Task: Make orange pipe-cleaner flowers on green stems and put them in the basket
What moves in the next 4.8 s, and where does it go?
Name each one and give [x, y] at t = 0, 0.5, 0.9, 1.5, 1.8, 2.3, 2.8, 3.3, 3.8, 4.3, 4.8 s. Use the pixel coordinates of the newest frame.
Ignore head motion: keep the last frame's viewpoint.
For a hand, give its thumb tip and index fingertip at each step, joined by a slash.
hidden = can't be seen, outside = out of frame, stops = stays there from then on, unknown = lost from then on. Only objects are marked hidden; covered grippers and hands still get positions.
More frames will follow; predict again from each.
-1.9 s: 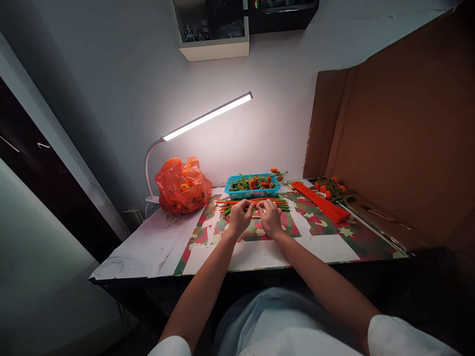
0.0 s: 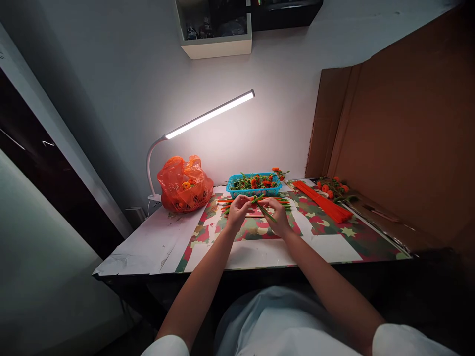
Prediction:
left hand: [253, 200]/[249, 202] [257, 204]/[254, 206] [258, 207]/[257, 211] [261, 210]/[258, 215] [256, 202]/[252, 208] [256, 204]/[254, 208] stops
right hand: [261, 206]/[258, 204] [264, 204]/[261, 206] [261, 207]/[259, 209] [260, 205]/[262, 208] [258, 209]/[258, 205] [257, 208]/[260, 215] [257, 209]/[255, 210] [259, 209]/[254, 209] [259, 208]/[254, 207] [259, 208]/[257, 210] [260, 208]/[259, 209]

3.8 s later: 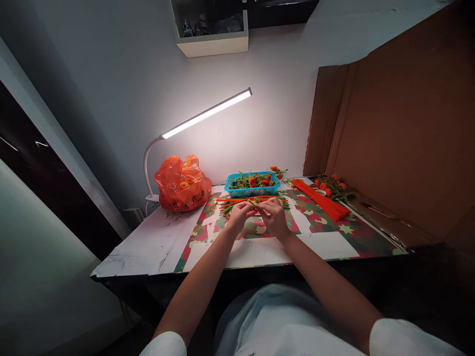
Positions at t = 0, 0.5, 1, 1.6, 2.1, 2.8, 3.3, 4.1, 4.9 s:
left hand: [256, 204]/[255, 207] [258, 205]/[255, 209] [258, 203]/[255, 206] [255, 202]/[254, 202] [254, 200]/[254, 202] [254, 201]/[251, 206] [258, 204]/[261, 204] [258, 205]/[258, 198] [255, 201]/[255, 200]

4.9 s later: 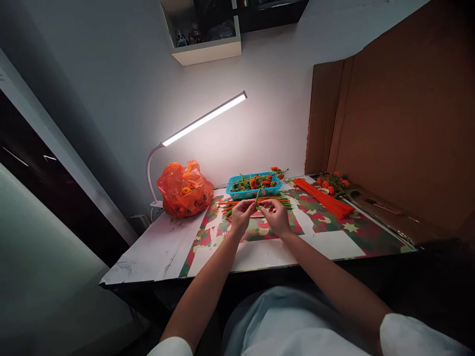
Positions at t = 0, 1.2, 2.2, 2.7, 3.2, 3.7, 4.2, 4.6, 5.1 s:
left hand: [256, 203]/[256, 201] [256, 203]/[256, 205] [260, 210]/[260, 207] [258, 205]/[259, 209] [261, 208]/[262, 210] [258, 206]/[259, 210] [257, 205]/[259, 206] [257, 205]/[257, 206] [254, 204]/[253, 205]

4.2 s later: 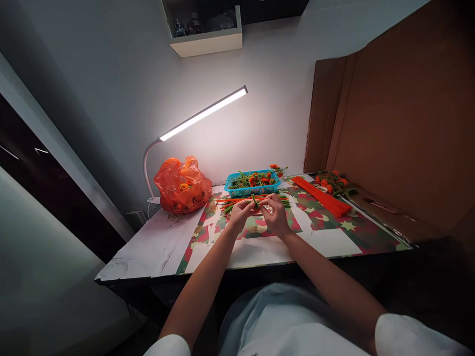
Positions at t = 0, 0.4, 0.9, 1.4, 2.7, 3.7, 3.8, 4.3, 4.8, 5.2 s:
orange pipe-cleaner flower with green stem: [256, 204] [257, 202] [253, 201] [254, 200] [256, 204] [258, 214] [258, 214] [261, 211] [263, 217] [264, 217]
left hand: [256, 202]/[258, 204] [256, 202]/[256, 203] [252, 201]/[252, 202] [254, 202]/[254, 204] [257, 204]/[259, 205] [259, 206]/[263, 214] [260, 209]/[263, 214] [264, 214]/[264, 215] [263, 215]/[261, 219] [267, 216]/[264, 220]
right hand: [260, 205]/[258, 207] [259, 202]/[260, 205] [257, 201]/[257, 203] [257, 202]/[256, 206] [259, 201]/[255, 202] [262, 208]/[259, 213] [262, 206]/[260, 212] [260, 209]/[263, 214] [267, 213]/[265, 217] [265, 210]/[274, 216]

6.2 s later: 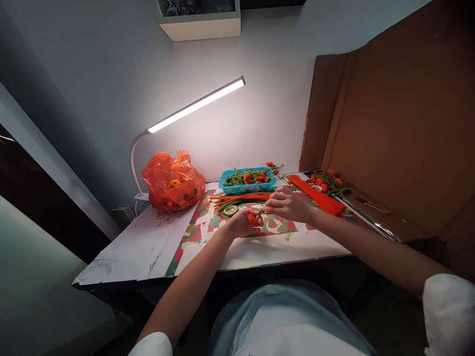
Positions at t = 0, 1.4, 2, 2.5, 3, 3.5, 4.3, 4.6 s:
orange pipe-cleaner flower with green stem: [254, 218] [258, 205] [259, 206] [259, 205] [260, 208] stops
left hand: [257, 213]/[256, 216] [256, 207]/[259, 200] [258, 209]/[260, 205] [257, 206]/[258, 200] [259, 207]/[262, 204] [263, 213]/[266, 208] stops
right hand: [270, 210]/[263, 214] [258, 209]/[260, 207] [256, 204]/[259, 209] [262, 203]/[264, 209] [260, 209]/[263, 213] stops

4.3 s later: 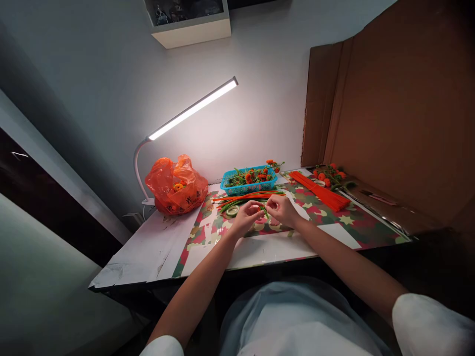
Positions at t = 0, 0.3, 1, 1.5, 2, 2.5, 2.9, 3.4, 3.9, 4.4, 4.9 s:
right hand: [267, 207]/[270, 211] [265, 208]/[271, 212] [266, 210]/[266, 211] [261, 206]/[267, 212] [263, 208]/[266, 210] [261, 209]/[269, 215] [260, 211]/[266, 219] [265, 207]/[270, 213] [267, 207]/[272, 214] [265, 206]/[261, 207] [266, 206]/[265, 209]

